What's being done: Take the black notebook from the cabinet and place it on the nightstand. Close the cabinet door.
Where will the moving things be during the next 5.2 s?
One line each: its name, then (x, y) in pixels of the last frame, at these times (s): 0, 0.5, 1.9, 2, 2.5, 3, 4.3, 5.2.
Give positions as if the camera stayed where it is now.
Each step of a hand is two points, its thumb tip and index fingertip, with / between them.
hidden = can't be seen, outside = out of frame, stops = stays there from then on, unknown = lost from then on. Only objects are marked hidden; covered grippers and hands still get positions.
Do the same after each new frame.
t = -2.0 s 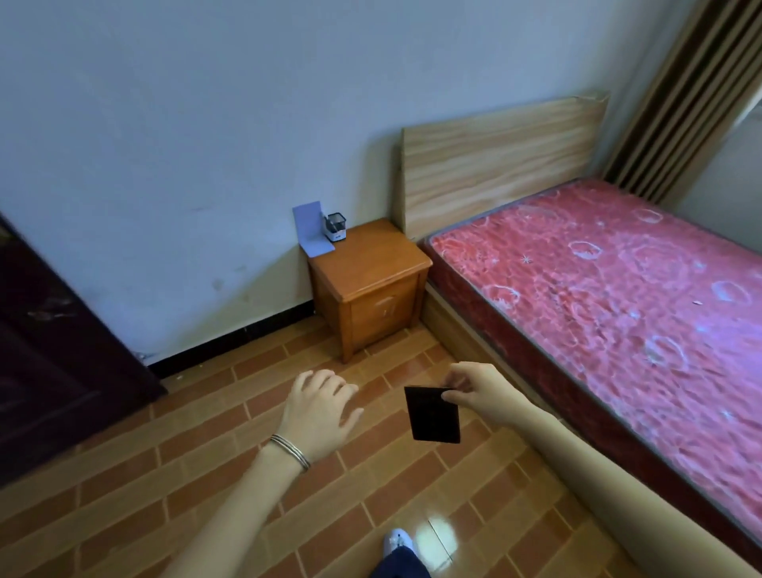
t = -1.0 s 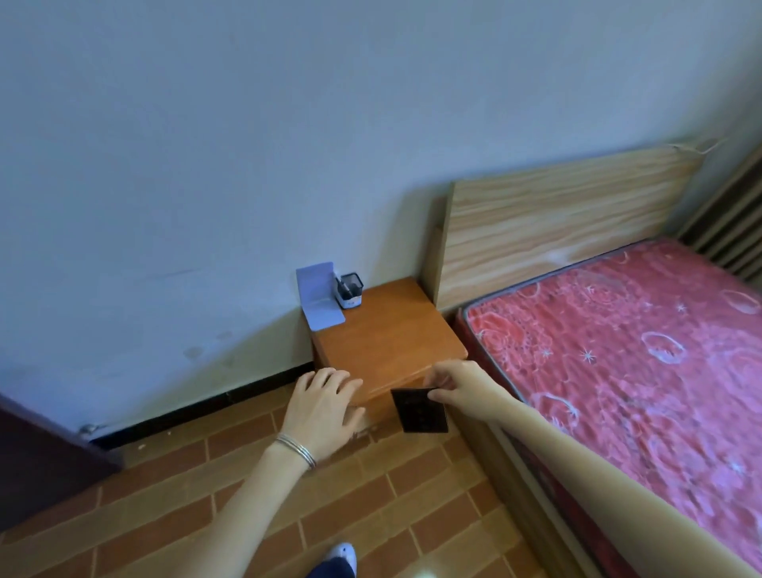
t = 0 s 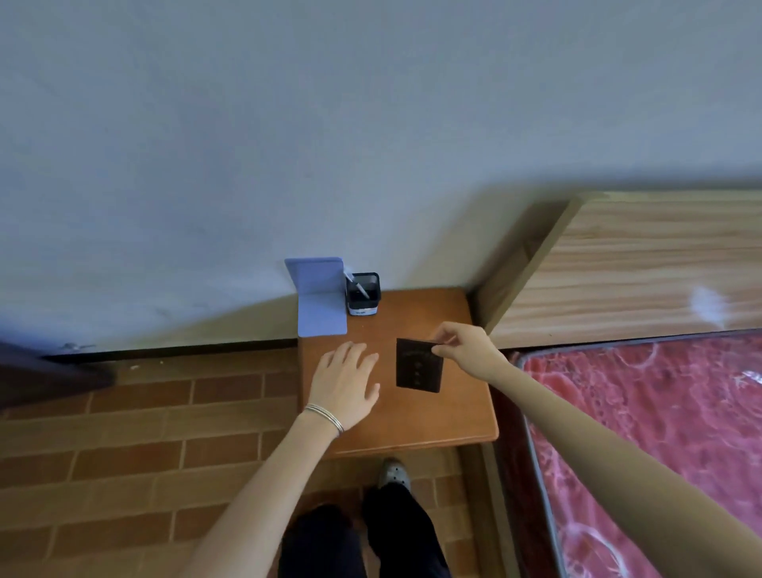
black notebook: (419, 365) (407, 330) (389, 307) stops
left hand: (378, 378)/(376, 348) (375, 361)/(368, 339) (376, 363)/(370, 341) (376, 363)/(369, 341) (377, 358)/(373, 334) (475, 303)/(472, 279) unknown
right hand: (432, 348)/(432, 347) (420, 318)/(417, 315) (404, 329)/(395, 314) (402, 328)/(394, 315) (400, 325)/(398, 303) (528, 323)/(535, 282) unknown

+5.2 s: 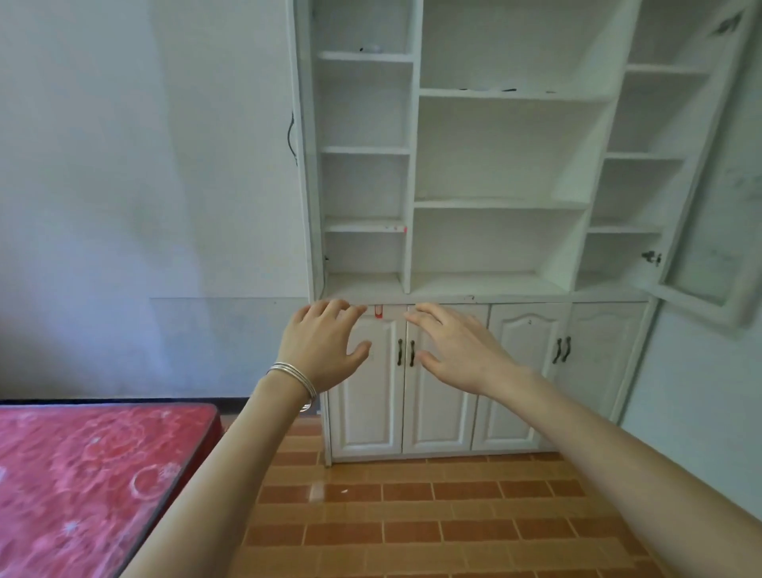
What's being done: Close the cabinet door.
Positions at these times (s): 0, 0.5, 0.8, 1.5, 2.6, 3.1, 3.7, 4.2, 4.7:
left hand: (370, 339)/(361, 308) (333, 249)/(335, 228) (335, 244)/(334, 229) (407, 219)/(401, 201) (452, 268)/(439, 252) (127, 388)/(95, 373) unknown
right hand: (418, 348)/(405, 307) (382, 264)/(376, 232) (380, 245)/(376, 214) (452, 226)/(446, 195) (501, 265)/(490, 237) (193, 362)/(164, 334) outside outside (280, 284)/(266, 266)

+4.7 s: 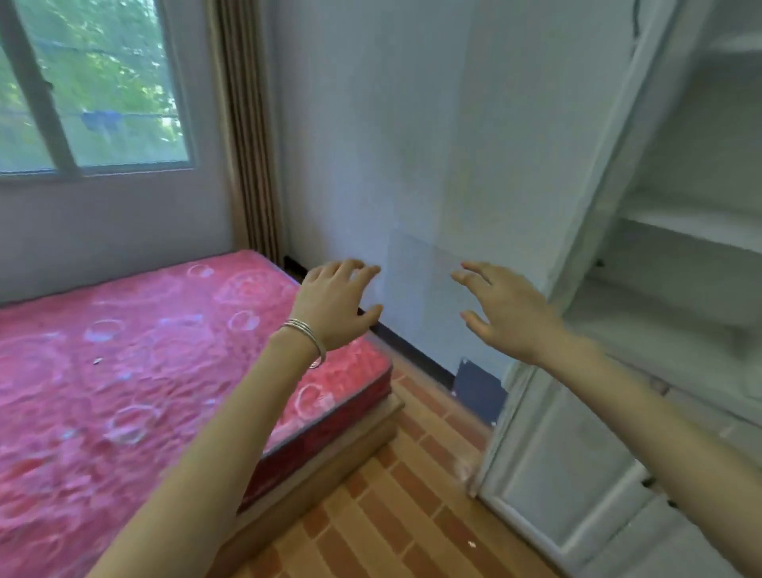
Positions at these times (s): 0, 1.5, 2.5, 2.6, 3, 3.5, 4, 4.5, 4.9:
white-framed glass cabinet door: (617, 119) outside outside outside outside outside outside hidden hidden
left hand: (382, 307)/(374, 271) (648, 214)/(629, 201) outside outside outside outside outside outside unknown
right hand: (464, 314)/(457, 272) (749, 247)/(754, 209) outside outside outside outside outside unknown

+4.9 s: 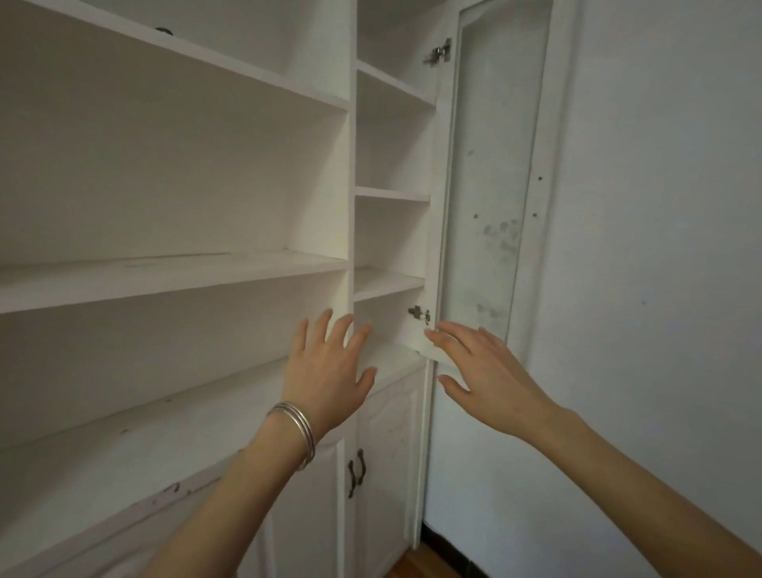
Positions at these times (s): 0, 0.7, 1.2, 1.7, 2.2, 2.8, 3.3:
white-framed glass cabinet door: (493, 188) (493, 188) (493, 188) (497, 196) (489, 198) (464, 199) (406, 197)
left hand: (374, 366)/(367, 317) (467, 316)/(461, 294) (491, 298)/(482, 281) (517, 289)/(510, 270) (495, 283)/(491, 261) (446, 277)/(435, 261) (363, 287)/(355, 262)
right hand: (440, 371)/(427, 327) (518, 307)/(507, 279) (532, 283)/(525, 259) (540, 275)/(534, 250) (535, 279)/(526, 259) (490, 272)/(485, 253) (389, 272)/(387, 245)

